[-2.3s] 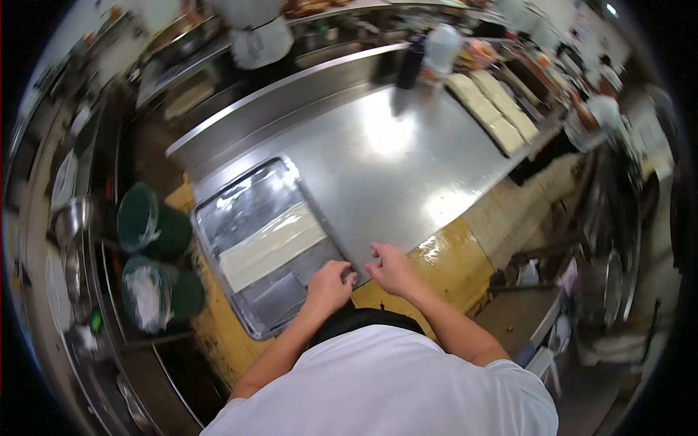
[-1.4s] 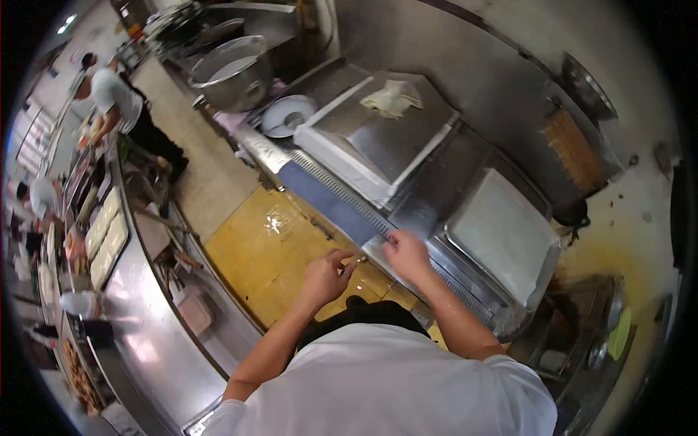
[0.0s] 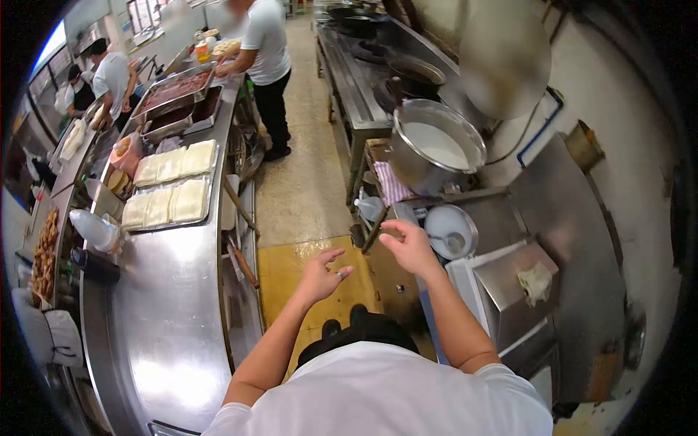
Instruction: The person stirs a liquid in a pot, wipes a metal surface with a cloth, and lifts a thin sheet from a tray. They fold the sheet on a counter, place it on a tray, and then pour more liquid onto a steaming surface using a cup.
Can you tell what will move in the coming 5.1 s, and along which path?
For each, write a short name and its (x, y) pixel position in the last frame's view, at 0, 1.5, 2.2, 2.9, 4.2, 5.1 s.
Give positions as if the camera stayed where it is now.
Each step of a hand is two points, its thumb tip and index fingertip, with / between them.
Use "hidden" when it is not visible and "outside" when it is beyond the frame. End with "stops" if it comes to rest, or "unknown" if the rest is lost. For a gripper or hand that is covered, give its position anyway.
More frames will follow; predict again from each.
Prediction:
long-handled metal ladle: (396, 100) (426, 110) (445, 131) (441, 129) (440, 131) (434, 130)
left hand: (351, 269)/(343, 255) (409, 134)/(409, 130) (409, 137)/(409, 134) stops
right hand: (384, 238)/(385, 228) (453, 136)/(454, 139) (467, 170)/(469, 169) (453, 171)/(459, 165) (464, 155)/(470, 159) (449, 163)/(453, 167)

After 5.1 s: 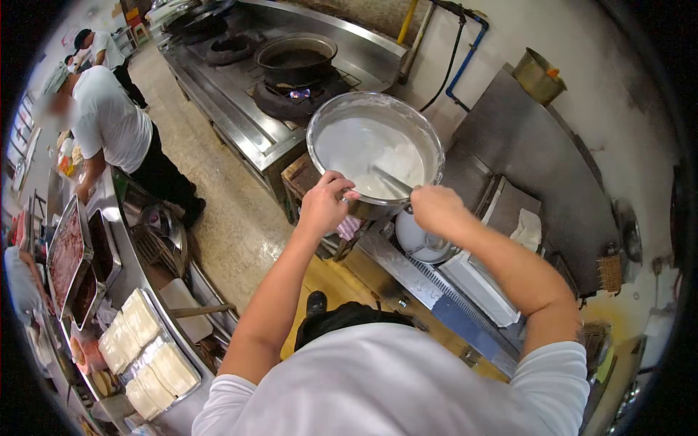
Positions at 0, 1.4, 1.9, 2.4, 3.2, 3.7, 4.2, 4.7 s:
long-handled metal ladle: (390, 181) (392, 187) (422, 187) (415, 173) (410, 182) (426, 173) (429, 159) (414, 185)
right hand: (422, 207)/(426, 206) (427, 206)/(430, 206) (452, 195)/(460, 198) (440, 208)/(439, 204) (439, 204)/(449, 220) (460, 227)/(457, 226) (462, 209)/(465, 204) (472, 227)/(472, 221)

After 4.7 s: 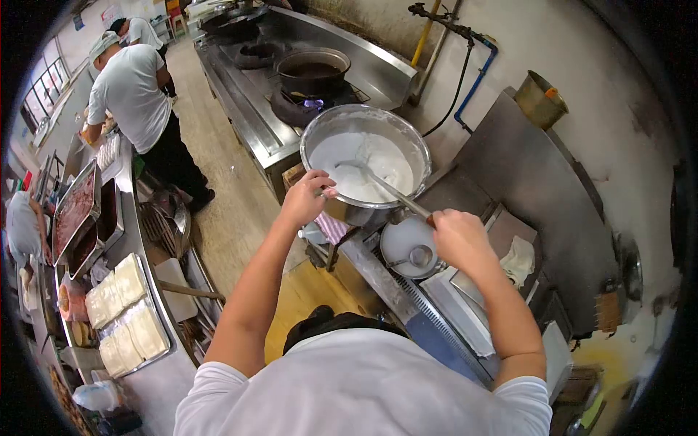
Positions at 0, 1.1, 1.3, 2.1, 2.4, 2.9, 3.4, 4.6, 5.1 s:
long-handled metal ladle: (384, 186) (399, 183) (396, 190) (380, 176) (389, 170) (386, 175) (349, 190) stops
stainless steel steamer lid: (506, 256) (506, 256) (506, 256) (506, 256) (506, 256) (506, 256) (506, 256) (505, 272) (529, 262)
crumpled off-white rag: (518, 259) (518, 259) (518, 259) (518, 259) (518, 259) (518, 259) (518, 259) (524, 260) (549, 261)
left hand: (335, 192)/(332, 185) (333, 191)/(330, 184) (333, 190)/(331, 184) (335, 191)/(331, 184) (335, 191)/(332, 183) (335, 191)/(332, 183) (363, 224)/(367, 215) (469, 313)/(470, 304) (437, 322)/(438, 311)
right hand: (438, 233)/(440, 227) (428, 201)/(432, 202) (415, 190)/(426, 193) (409, 225)/(403, 229) (409, 245)/(415, 233) (408, 218)/(415, 206) (432, 246)/(450, 225) (526, 259)/(527, 263) (546, 266)/(549, 269)

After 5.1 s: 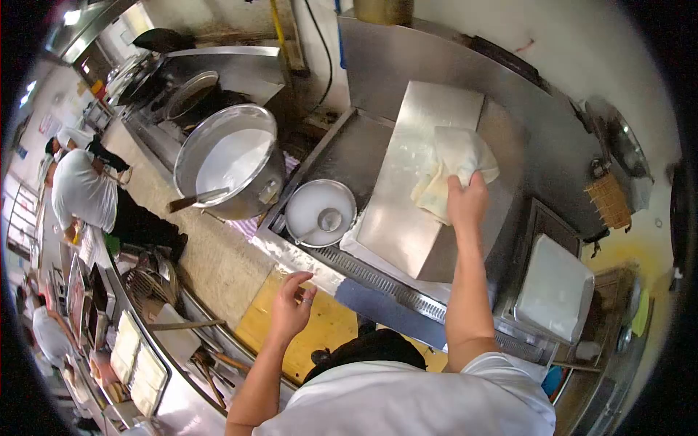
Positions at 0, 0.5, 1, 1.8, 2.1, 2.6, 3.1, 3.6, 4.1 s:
stainless steel steamer lid: (442, 180) (225, 250) (161, 414) (203, 434) (201, 435) (194, 422) stops
crumpled off-white rag: (454, 169) (201, 297) (157, 428) outside stops
left hand: (314, 290)/(312, 278) (213, 381)/(204, 372) outside outside outside outside (238, 416)/(234, 408) (337, 392)/(335, 382) (431, 355)/(436, 332)
right hand: (454, 177)/(466, 178) (220, 317)/(235, 319) (160, 430)/(156, 426) outside/(176, 432) outside/(174, 430) outside/(192, 429) (244, 403)/(244, 393) (352, 394)/(354, 381) (441, 362)/(454, 340)

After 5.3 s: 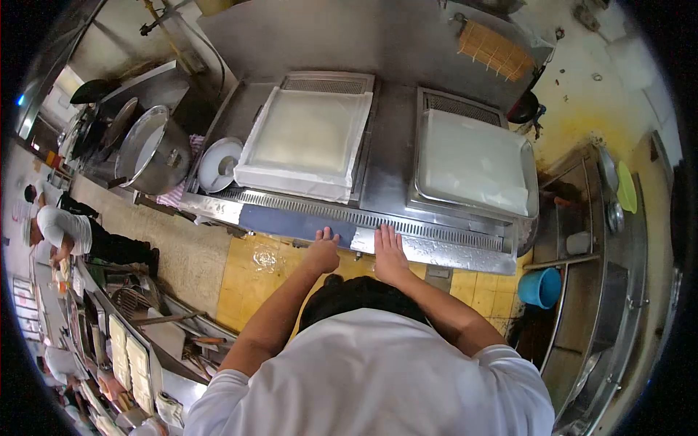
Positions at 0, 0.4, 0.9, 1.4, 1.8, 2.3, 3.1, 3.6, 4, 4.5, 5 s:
white steaming cloth: (305, 140) (305, 140) (305, 140) (313, 141) (316, 145) (288, 123) (181, 273) outside outside outside outside
thin steamed rice sheet: (308, 134) (308, 134) (308, 134) (308, 134) (308, 134) (277, 115) (156, 295) outside outside outside outside
left hand: (336, 256)/(335, 235) (338, 238)/(332, 227) (283, 151)/(281, 151) (262, 93)/(261, 94) (274, 84)/(275, 84) (227, 89)/(227, 85) (123, 358)/(122, 358) unknown
right hand: (379, 259)/(381, 229) (395, 206)/(407, 187) (407, 155)/(413, 159) (368, 95)/(380, 91) (376, 96)/(380, 95) (367, 73)/(369, 72) (141, 176)/(140, 175) (88, 413)/(87, 409) outside outside (204, 413)/(204, 413)

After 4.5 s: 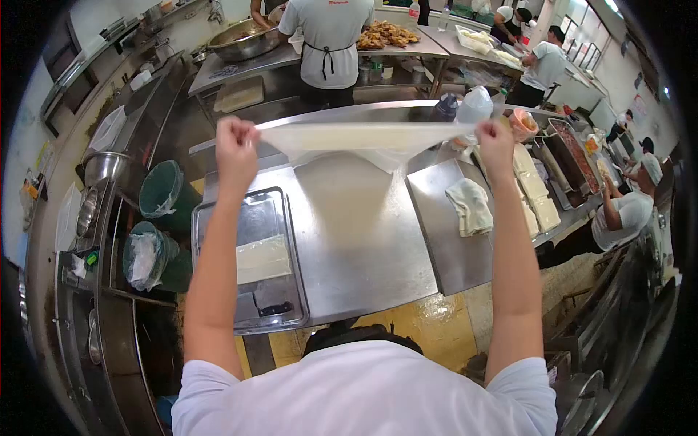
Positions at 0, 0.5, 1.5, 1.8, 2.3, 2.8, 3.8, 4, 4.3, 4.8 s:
white steaming cloth: (354, 144) (367, 226) (352, 217) (355, 214) (355, 213) (358, 225) (360, 225) (363, 230) (367, 248) (386, 261)
thin steamed rice sheet: (354, 142) (365, 228) (351, 212) (361, 215) stops
left hand: (253, 130)/(245, 129) (318, 286)/(314, 280) (337, 198)/(327, 183) (303, 175)/(294, 167) (293, 180)/(292, 177) (316, 220)/(314, 207) (318, 214)/(319, 213) (323, 239)/(323, 237) (330, 294)/(330, 294) (402, 304)/(400, 294)
right hand: (478, 129)/(479, 128) (438, 274)/(439, 271) (367, 188)/(378, 176) (390, 166)/(394, 153) (402, 167)/(402, 166) (376, 202)/(379, 190) (405, 209)/(399, 200) (412, 226)/(406, 219) (425, 280)/(419, 271) (422, 304)/(424, 290)

